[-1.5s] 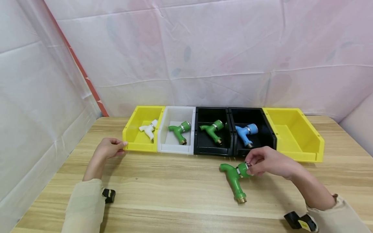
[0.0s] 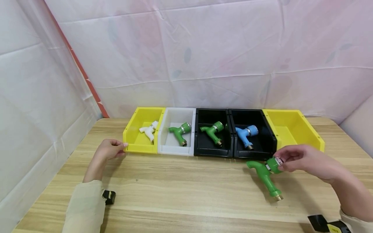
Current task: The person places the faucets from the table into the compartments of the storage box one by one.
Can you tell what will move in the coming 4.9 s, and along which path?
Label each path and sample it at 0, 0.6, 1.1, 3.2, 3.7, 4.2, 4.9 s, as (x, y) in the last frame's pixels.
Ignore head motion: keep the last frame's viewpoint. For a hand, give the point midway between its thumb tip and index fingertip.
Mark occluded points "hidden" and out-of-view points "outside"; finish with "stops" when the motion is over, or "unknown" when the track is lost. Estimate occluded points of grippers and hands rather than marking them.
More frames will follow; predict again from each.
large green faucet: (265, 172) (276, 171) (285, 166) hidden (292, 134) (288, 130) (285, 132)
right hand: (287, 165) (297, 161) (308, 156) unknown

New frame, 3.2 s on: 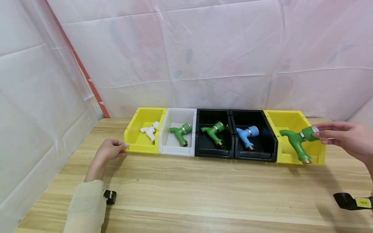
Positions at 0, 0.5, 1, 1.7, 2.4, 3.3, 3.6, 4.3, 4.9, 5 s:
large green faucet: hidden (293, 134) (289, 130) (286, 132) (284, 134) (284, 135) (284, 135) (285, 136) (286, 139) (285, 139)

